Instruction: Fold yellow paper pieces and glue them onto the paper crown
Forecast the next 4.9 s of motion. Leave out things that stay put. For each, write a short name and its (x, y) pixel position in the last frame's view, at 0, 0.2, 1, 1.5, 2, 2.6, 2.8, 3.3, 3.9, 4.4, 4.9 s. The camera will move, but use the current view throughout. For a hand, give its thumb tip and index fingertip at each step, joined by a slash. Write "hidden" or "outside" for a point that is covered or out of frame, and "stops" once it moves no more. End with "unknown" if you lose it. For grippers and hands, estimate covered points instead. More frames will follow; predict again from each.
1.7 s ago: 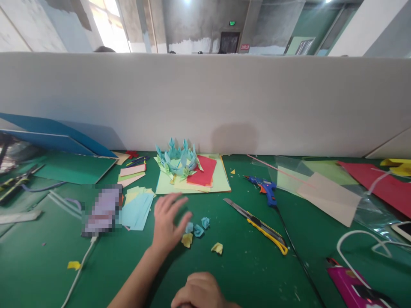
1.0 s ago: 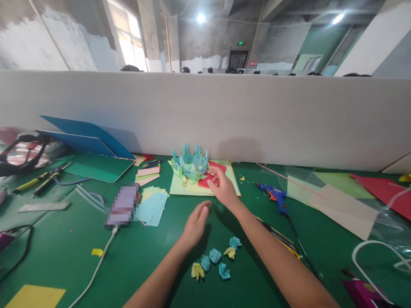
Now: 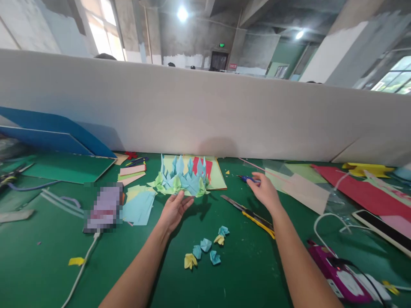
blue and green paper crown: (180, 181) (182, 182) (181, 188) (184, 187) (185, 188) (184, 191) (183, 192) (184, 191) (184, 191) (182, 187) (185, 186)
blue hot glue gun: (253, 181) (256, 185) (231, 196) (228, 202) (228, 206) (228, 210) (224, 213) (226, 213) (227, 212) (240, 196) (230, 203)
left hand: (186, 191)/(183, 195) (188, 194)/(185, 198) (192, 201)/(193, 207) (195, 202)/(195, 203) (196, 203)/(196, 203) (193, 206)/(193, 203) (191, 208)/(191, 204) (193, 209)/(194, 207) (192, 208)/(192, 206) (188, 200)/(186, 196) (191, 198)/(188, 194)
right hand: (243, 179)/(246, 174) (255, 187)/(258, 186) (229, 209)/(225, 211) (225, 214)/(224, 214) (225, 214)/(223, 210) (225, 220)/(225, 218) (224, 225)/(221, 218) (226, 223)/(225, 222) (229, 221)/(228, 213) (242, 203)/(243, 206) (231, 208)/(239, 211)

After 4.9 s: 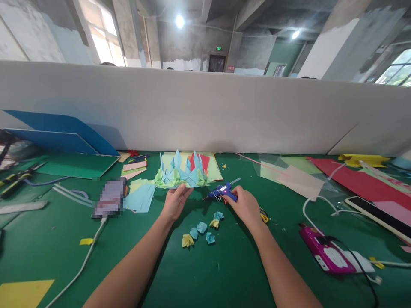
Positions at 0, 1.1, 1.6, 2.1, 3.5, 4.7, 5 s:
blue hot glue gun: (224, 191) hidden hidden hidden (231, 207) (231, 207) (228, 204)
small blue folded paper flower: (219, 216) (198, 188) (193, 186) (191, 188) stops
left hand: (185, 182)/(183, 180) (189, 191)/(190, 187) (193, 194)/(192, 189) (192, 193)/(192, 188) (189, 191)/(189, 186) (188, 190)/(188, 186) (183, 187)/(183, 183)
right hand: (224, 193)/(231, 196) (203, 183)/(201, 189) (197, 187)/(198, 195) (194, 187)/(194, 194) (192, 189)/(190, 187) (190, 190)/(187, 188) (195, 186)/(193, 181)

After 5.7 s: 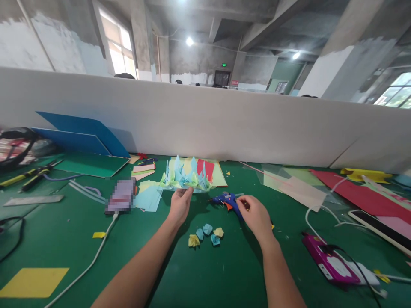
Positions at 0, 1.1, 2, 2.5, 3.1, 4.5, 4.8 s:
blue hot glue gun: (229, 200) (248, 180) (232, 199) (226, 200) (227, 199) (237, 195) (238, 191)
left hand: (192, 186)/(186, 184) (201, 200)/(196, 185) (200, 192)/(186, 179) (202, 195)/(187, 180) (202, 195)/(188, 180) (200, 194)/(188, 182) (196, 189)/(186, 181)
right hand: (239, 200)/(239, 204) (237, 196)/(240, 196) (234, 209)/(223, 212) (228, 208)/(223, 213) (227, 207)/(230, 217) (235, 202)/(235, 200) (239, 194)/(239, 205)

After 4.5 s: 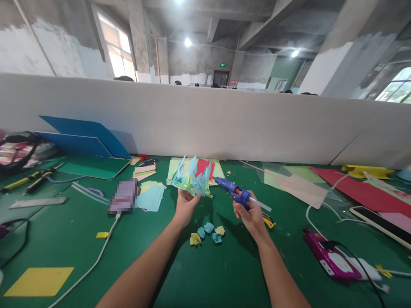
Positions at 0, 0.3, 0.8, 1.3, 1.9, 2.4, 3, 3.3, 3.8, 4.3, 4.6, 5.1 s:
blue hot glue gun: (236, 192) (238, 189) (228, 199) (236, 201) stops
small blue folded paper flower: (209, 228) (209, 228) (209, 228) (209, 224) (203, 195) (204, 187) (199, 188) stops
right hand: (236, 200)/(235, 198) (240, 192)/(240, 203) (227, 203)/(228, 206) (208, 227)/(208, 224) (208, 199)/(207, 200) (208, 192)/(211, 181) (202, 189)/(196, 182) (202, 190)/(194, 185) (200, 189)/(196, 189) stops

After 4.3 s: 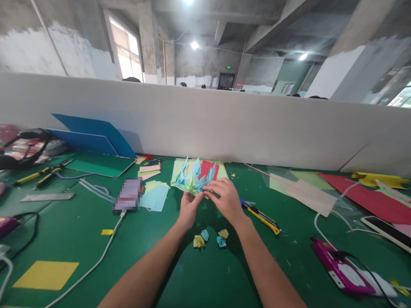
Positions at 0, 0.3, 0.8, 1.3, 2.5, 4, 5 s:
blue hot glue gun: (242, 204) (242, 204) (242, 204) (242, 204) (236, 203) (237, 203) (246, 193)
left hand: (202, 192)/(196, 186) (202, 192)/(197, 186) (203, 192)/(198, 186) (203, 192)/(198, 187) (198, 188)/(193, 184) (204, 192)/(196, 186) (196, 186)/(192, 180)
right hand: (203, 190)/(201, 190) (203, 189)/(200, 188) (204, 188)/(199, 187) (204, 188)/(200, 187) (245, 200)/(249, 209) (239, 215)/(240, 215) (240, 208)/(238, 209)

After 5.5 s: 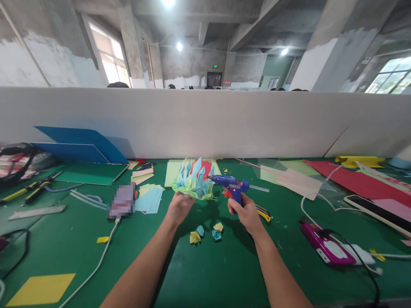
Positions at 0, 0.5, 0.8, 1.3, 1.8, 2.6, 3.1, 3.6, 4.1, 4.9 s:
blue hot glue gun: (234, 185) (230, 189) (223, 195) (223, 195) (225, 194) (233, 187) (237, 195) (227, 204) stops
small blue folded paper flower: (200, 231) (200, 231) (200, 231) (200, 231) (200, 231) (200, 231) (200, 231) (200, 231) (203, 226) (200, 188)
left hand: (190, 193)/(188, 181) (195, 189)/(191, 183) (194, 188)/(190, 182) (196, 189)/(193, 182) (196, 189)/(193, 181) (193, 187)/(189, 183) (190, 185)/(186, 186) (193, 187)/(189, 186) (195, 188)/(190, 188) (197, 191)/(195, 188)
right hand: (229, 198)/(225, 199) (227, 202)/(223, 203) (223, 205)/(220, 205) (218, 203)/(221, 199) (222, 202)/(222, 195) (232, 194)/(233, 192) (237, 198)/(240, 207) (220, 211)/(220, 214) (207, 226)/(199, 228) (204, 187)/(198, 186)

